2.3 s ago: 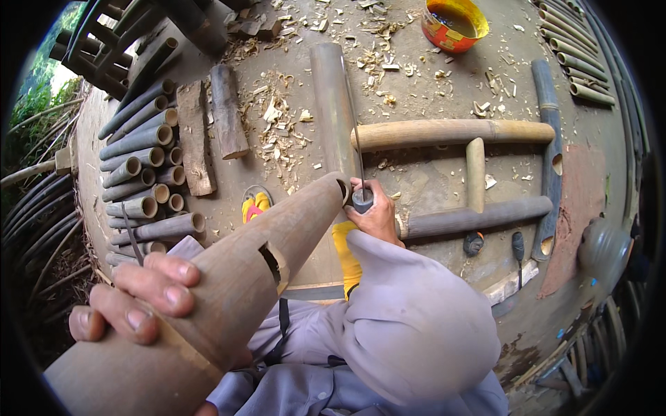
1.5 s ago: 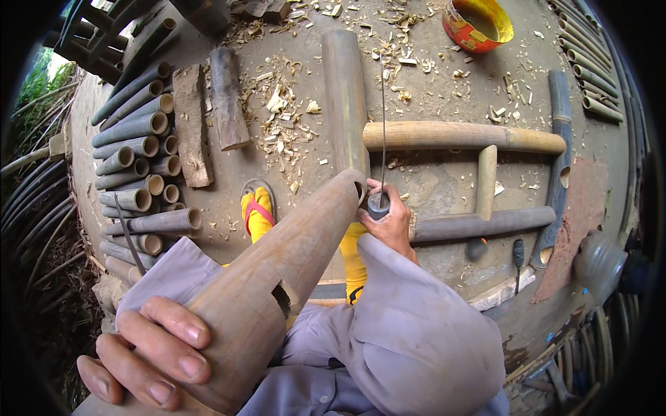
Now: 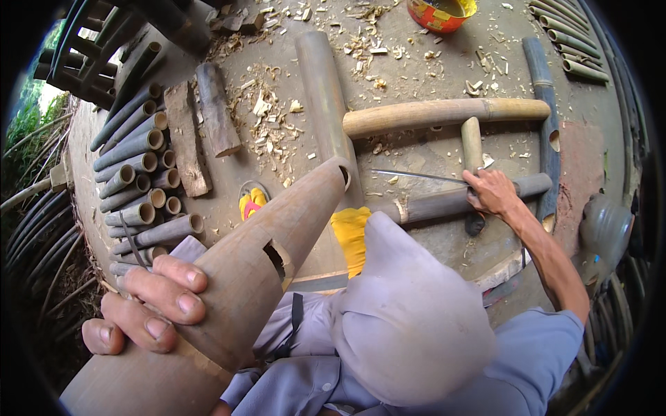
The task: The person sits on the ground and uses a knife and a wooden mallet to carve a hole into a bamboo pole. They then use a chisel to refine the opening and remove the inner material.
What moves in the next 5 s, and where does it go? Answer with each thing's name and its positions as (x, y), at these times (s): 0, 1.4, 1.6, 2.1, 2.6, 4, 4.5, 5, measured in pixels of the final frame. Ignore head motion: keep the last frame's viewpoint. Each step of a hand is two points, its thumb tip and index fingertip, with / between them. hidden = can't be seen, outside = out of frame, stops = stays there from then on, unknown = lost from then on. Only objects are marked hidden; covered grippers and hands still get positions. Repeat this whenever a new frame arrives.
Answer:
long bamboo pole with cut holes: (239, 286) (333, 94) (353, 95) (359, 91) (330, 38) hidden hidden hidden
large knife with wooden handle: (442, 179) (485, 131) (485, 131) (485, 131) (485, 131) (456, 16) (213, 109) (125, 174)
left hand: (232, 413)/(96, 339) (371, 150)/(382, 138) (393, 175)/(400, 166) (390, 155)/(399, 152) (378, 172)/(399, 169) (292, 139)/(292, 133) (257, 123)/(256, 115) (168, 174)/(164, 164)
right hand: (472, 194)/(469, 177) (411, 302)/(439, 282) (412, 322)/(440, 306) (411, 315)/(438, 300) (388, 212)/(421, 166) (473, 34)/(484, 33) (322, 113)/(330, 93) (215, 119)/(200, 123)

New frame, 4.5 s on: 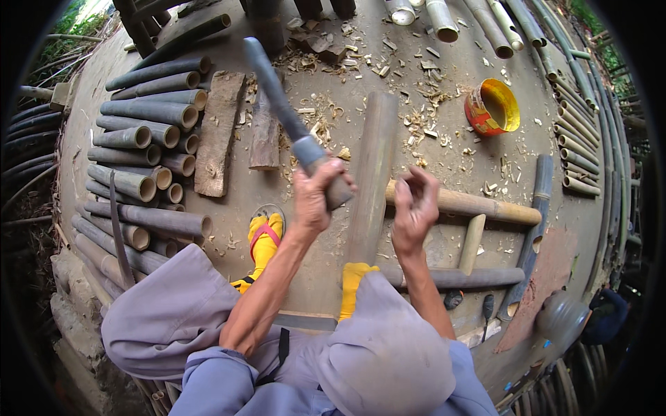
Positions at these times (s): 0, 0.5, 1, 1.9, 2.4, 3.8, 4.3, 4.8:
large knife with wooden handle: (295, 127) (169, 142) (174, 108) (323, 200) (320, 201) (318, 198) (320, 201) (319, 204)
wooden log mallet: (265, 125) (269, 121) (388, 125) (429, 256) (439, 245) (474, 154) (456, 168) (385, 224)
left hand: (340, 165)/(332, 153) (225, 170)/(216, 153) (221, 155)/(205, 124) (295, 197)/(281, 195) (292, 198)/(275, 195) (293, 197)/(273, 193) (296, 198)/(276, 193) (298, 201)/(277, 196)
right hand: (398, 184)/(410, 169) (261, 127)/(243, 123) (382, 158)/(394, 94) (408, 288)/(426, 263) (423, 271)/(448, 237) (441, 172)/(502, 120) (421, 193)/(485, 151) (388, 256)/(401, 201)

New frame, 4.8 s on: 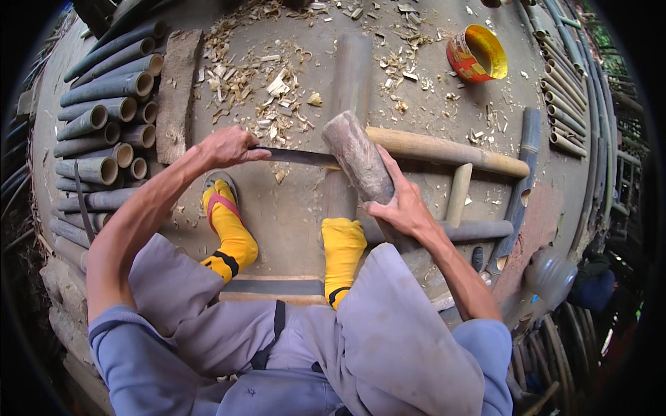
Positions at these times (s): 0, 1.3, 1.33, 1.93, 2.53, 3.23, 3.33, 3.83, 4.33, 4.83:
large knife with wooden handle: (291, 156) (285, 146) (285, 146) (289, 179) (289, 204) (288, 200) (289, 199) (288, 195) (288, 191) (292, 188)
wooden log mallet: (366, 172) (404, 158) (403, 158) (412, 220) (398, 229) (381, 222) (381, 222) (370, 240) (334, 251) (341, 289)
left hand: (268, 155)/(245, 153) (237, 161)/(238, 149) (237, 161)/(236, 151) (235, 182)/(237, 171) (242, 200)/(242, 194) (239, 196)/(242, 189) (240, 196)/(242, 188) (237, 190)/(242, 181) (239, 180)/(244, 172) (242, 179)/(248, 171)
right hand: (372, 207)/(382, 146) (388, 174)/(420, 153) (388, 174)/(419, 153) (397, 246)/(430, 220) (381, 249)/(409, 224) (381, 251)/(408, 225) (382, 251)/(409, 225) (394, 242)/(375, 223) (369, 252)/(343, 227) (363, 266)/(344, 256)

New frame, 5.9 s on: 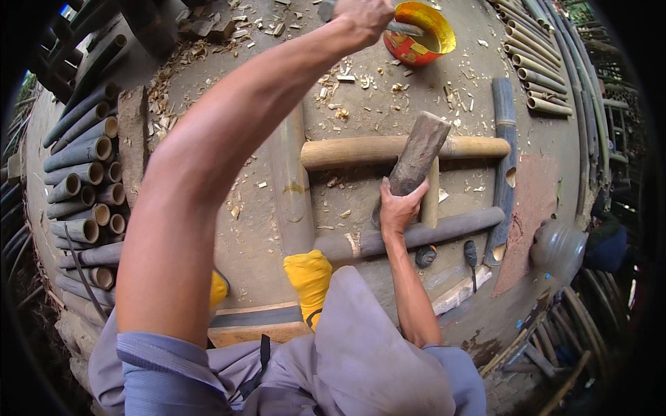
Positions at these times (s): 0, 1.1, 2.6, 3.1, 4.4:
large knife with wooden handle: (385, 23) (259, 226) (258, 217) (257, 210) (249, 181)
wooden log mallet: (412, 166) (422, 172) (282, 342) (309, 235) (348, 200)
left hand: (361, 19)/(361, 12) (213, 225)/(210, 216) (209, 214)/(214, 203) (210, 207)/(215, 196) (203, 195)/(197, 186)
right hand: (383, 177)/(424, 171) (399, 188)/(436, 174) (318, 291)/(289, 268) (337, 259)/(316, 220) (343, 238)/(369, 185)

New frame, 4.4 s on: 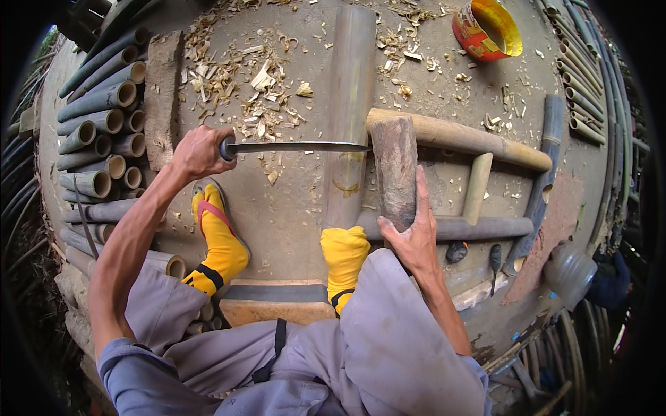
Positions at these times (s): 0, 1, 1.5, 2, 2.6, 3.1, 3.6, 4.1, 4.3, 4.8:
large knife with wooden handle: (283, 147) (285, 145) (283, 144) (282, 146) (283, 148) (284, 151) (288, 157) (285, 171) (283, 148) (280, 166)
wooden log mallet: (396, 182) (403, 172) (404, 89) (435, 54) (511, 45) (507, 61) (381, 132) (428, 158) (427, 156) (433, 161)
left hand: (229, 159)/(223, 148) (231, 152)/(229, 140) (230, 153)/(230, 143) (231, 155)/(229, 144) (233, 155)/(233, 146) (234, 159)/(232, 152) (235, 164)/(235, 155) (240, 192)/(238, 184) (229, 162)/(226, 151) (228, 180)/(225, 169)
right hand: (385, 222)/(421, 169) (394, 211)/(431, 150) (400, 146)/(445, 41) (418, 98)/(447, 7) (473, 84)/(526, 35) (412, 115)/(475, 35) (371, 199)/(393, 119) (407, 175)/(449, 144) (405, 177)/(442, 156) (413, 180)/(446, 158)

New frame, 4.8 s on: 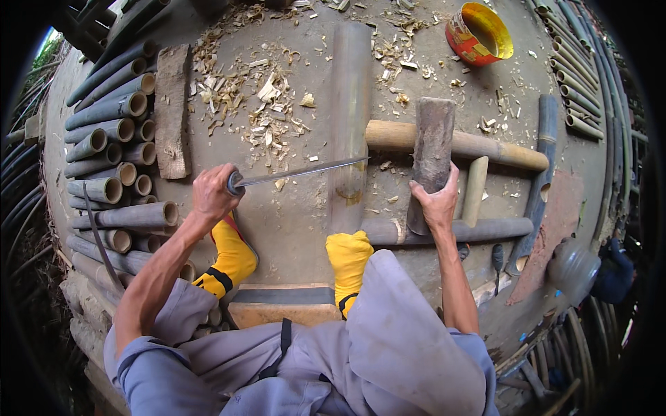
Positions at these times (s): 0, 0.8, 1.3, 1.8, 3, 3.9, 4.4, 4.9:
large knife with wooden handle: (286, 174) (294, 198) (293, 194) (296, 191) (295, 159) (288, 158) stops
wooden log mallet: (432, 164) (375, 273) (362, 232) (334, 315) (436, 195) (393, 188) (394, 187) (379, 137)
left hand: (237, 187)/(234, 176) (242, 193)/(243, 181) (242, 192)/(246, 179) (243, 185)/(249, 173) (248, 172)/(244, 160) (238, 163)/(232, 156) (237, 166)/(234, 158) (237, 164)/(237, 155)
right hand: (413, 183)/(444, 161) (405, 262)/(397, 223) (387, 254)/(375, 217) (370, 284)/(350, 271) (419, 217)/(454, 182) (388, 225)/(416, 172) (391, 223)/(416, 168) (384, 184)/(409, 107)

